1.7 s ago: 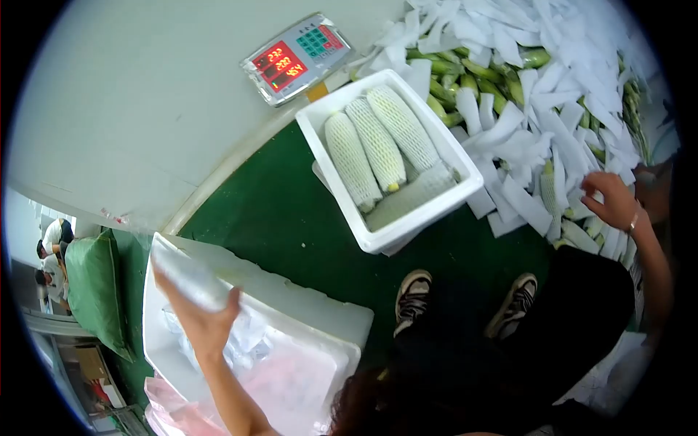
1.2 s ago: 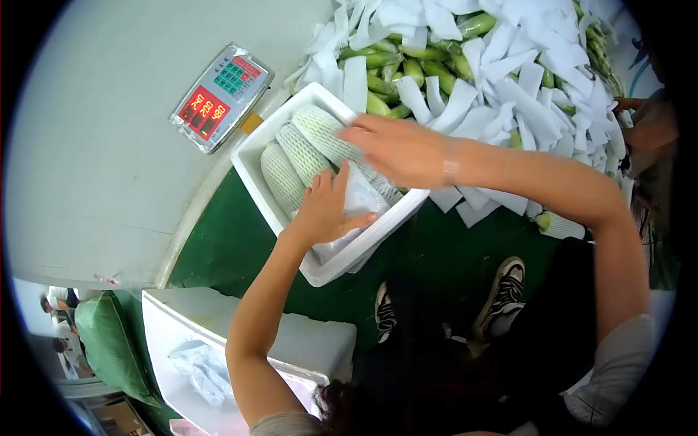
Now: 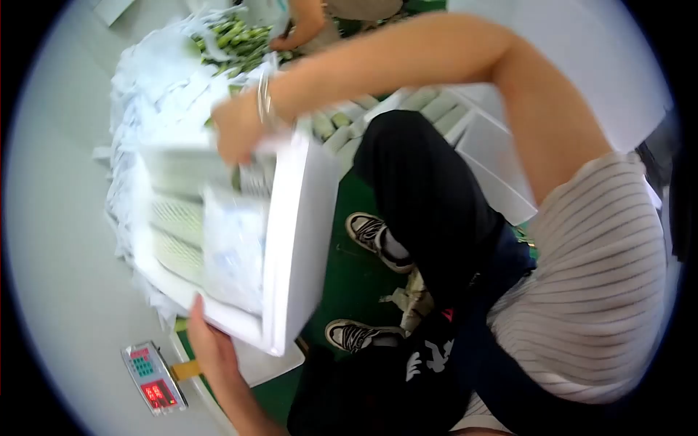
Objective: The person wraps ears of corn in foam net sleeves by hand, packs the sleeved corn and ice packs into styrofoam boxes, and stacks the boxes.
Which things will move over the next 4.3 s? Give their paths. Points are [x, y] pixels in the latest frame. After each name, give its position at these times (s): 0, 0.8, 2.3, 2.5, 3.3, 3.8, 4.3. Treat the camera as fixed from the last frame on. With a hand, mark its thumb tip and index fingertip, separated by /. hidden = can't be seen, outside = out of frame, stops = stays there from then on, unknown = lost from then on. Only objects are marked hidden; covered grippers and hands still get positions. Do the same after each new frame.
small white styrofoam box: [234, 240] [415, 95] [427, 91] [429, 89] hidden hidden hidden
left hand: [193, 298]/[203, 285] [375, 85]/[372, 85] [366, 101]/[380, 107] [367, 109]/[372, 111] outside unknown
right hand: [231, 163]/[243, 160] [449, 122]/[459, 122] [439, 130]/[447, 114] [441, 126]/[446, 105] [170, 317]/[145, 321] [204, 394]/[188, 403] [190, 280]/[170, 293]

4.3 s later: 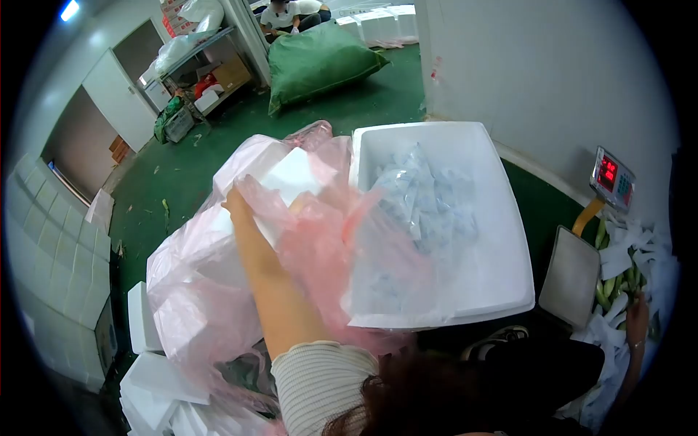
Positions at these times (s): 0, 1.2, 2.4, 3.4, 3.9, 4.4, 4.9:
small white styrofoam box: [273, 191] hidden [585, 266] [568, 250] stops
corn ear in foam net: hidden hidden hidden [575, 387] [567, 396] [570, 392] [626, 332]
corn ear in foam net: [567, 413] [567, 413] [567, 413] [590, 409] [572, 380] [574, 379] [633, 320]
corn ear in foam net: outside outside outside outside outside [575, 411] [644, 338]
flat white foam net sleeve: hidden hidden [558, 381] [513, 404] stops
right hand: [633, 312]/[642, 291] [620, 338]/[627, 317] [588, 389]/[596, 391] [591, 410]/[591, 416] outside [572, 413]/[573, 413] [634, 358]/[640, 342]

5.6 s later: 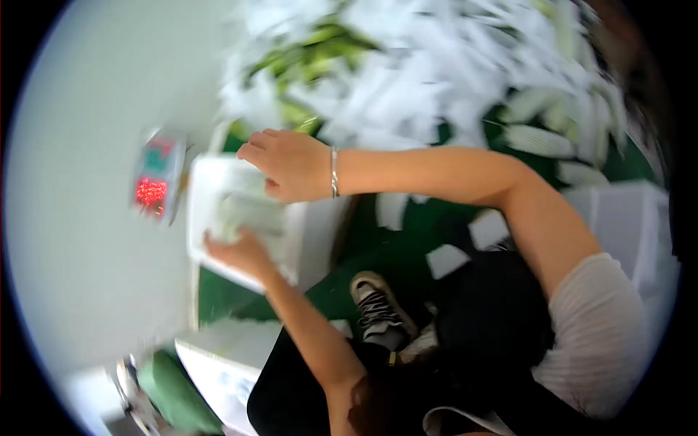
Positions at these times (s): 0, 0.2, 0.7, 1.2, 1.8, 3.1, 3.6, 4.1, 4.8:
corn ear in foam net: [249, 223] [305, 216] hidden hidden hidden hidden hidden hidden hidden
corn ear in foam net: [539, 142] [539, 142] [514, 156] [492, 155] [473, 153] [257, 221] [234, 240] hidden hidden
corn ear in foam net: [582, 174] [582, 174] [582, 174] [570, 172] [499, 166] [281, 197] hidden hidden hidden
corn ear in foam net: [529, 105] [529, 105] [529, 105] [529, 105] [533, 102] [279, 136] [234, 215] hidden hidden
left hand: [237, 230]/[204, 233] [364, 161]/[359, 144] [512, 176]/[515, 140] [502, 178]/[493, 154] [484, 167]/[473, 149] [289, 238]/[267, 210] [230, 226]/[196, 246] [387, 157]/[379, 135] [467, 171]/[466, 166]
right hand: [273, 179]/[250, 161] [496, 151]/[498, 128] [537, 169]/[542, 143] [555, 168]/[558, 154] [524, 94]/[540, 111] [324, 188]/[298, 129] [215, 191]/[198, 179] [566, 113]/[582, 114] [561, 118]/[585, 118]

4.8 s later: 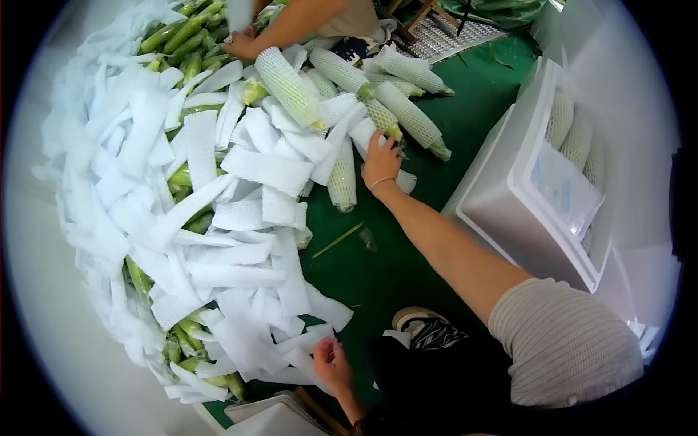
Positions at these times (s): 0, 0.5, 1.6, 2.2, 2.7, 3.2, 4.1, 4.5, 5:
corn ear in foam net: [376, 153] [357, 255] outside outside outside stops
left hand: [336, 343]/[331, 339] [381, 288]/[350, 272] outside outside outside outside outside outside outside
right hand: [365, 163]/[382, 133] [355, 265]/[361, 231] outside outside outside outside outside/[310, 431] outside outside

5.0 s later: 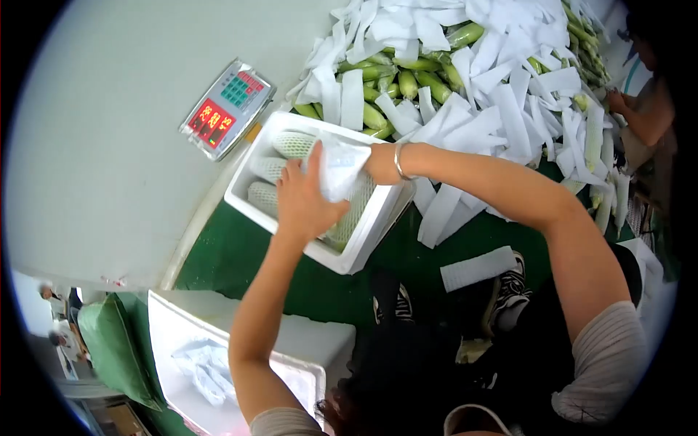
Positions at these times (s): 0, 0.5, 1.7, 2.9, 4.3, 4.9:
white ice pack: [340, 169] [346, 200] hidden hidden hidden hidden
small white styrofoam box: hidden hidden hidden hidden outside [154, 433]
left hand: [340, 202]/[317, 143] [349, 212]/[348, 175] unknown
right hand: [374, 171]/[373, 169] [369, 129]/[366, 115] unknown

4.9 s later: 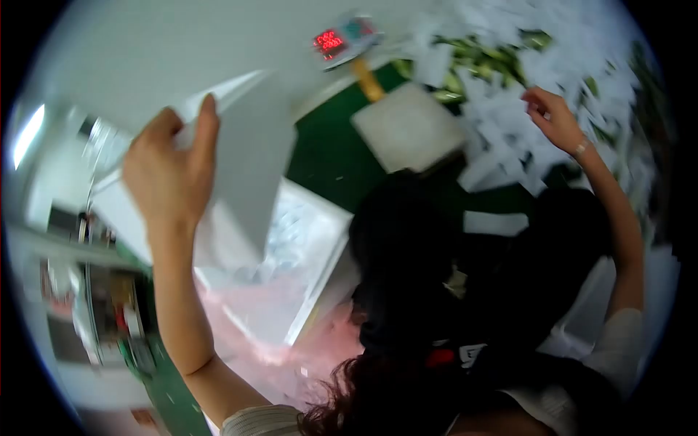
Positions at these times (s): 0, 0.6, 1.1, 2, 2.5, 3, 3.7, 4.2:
small white styrofoam box: [213, 174] [419, 116] [424, 106] stops
flat white foam net sleeve: [495, 223] [484, 226] [550, 222] hidden hidden hidden hidden hidden
bunch of white foam net sleeves: hidden [492, 157] [492, 157] [523, 123] hidden hidden hidden hidden
bunch of white foam net sleeves: hidden hidden hidden hidden [539, 105] [541, 103] [547, 76] [537, 17]
left hand: [212, 104]/[182, 143] [475, 118]/[455, 97] [506, 102]/[480, 89] [528, 112]/[522, 112] unknown
right hand: [533, 111]/[527, 100] [507, 221]/[507, 202] [555, 215]/[561, 203] [535, 126]/[549, 116] unknown

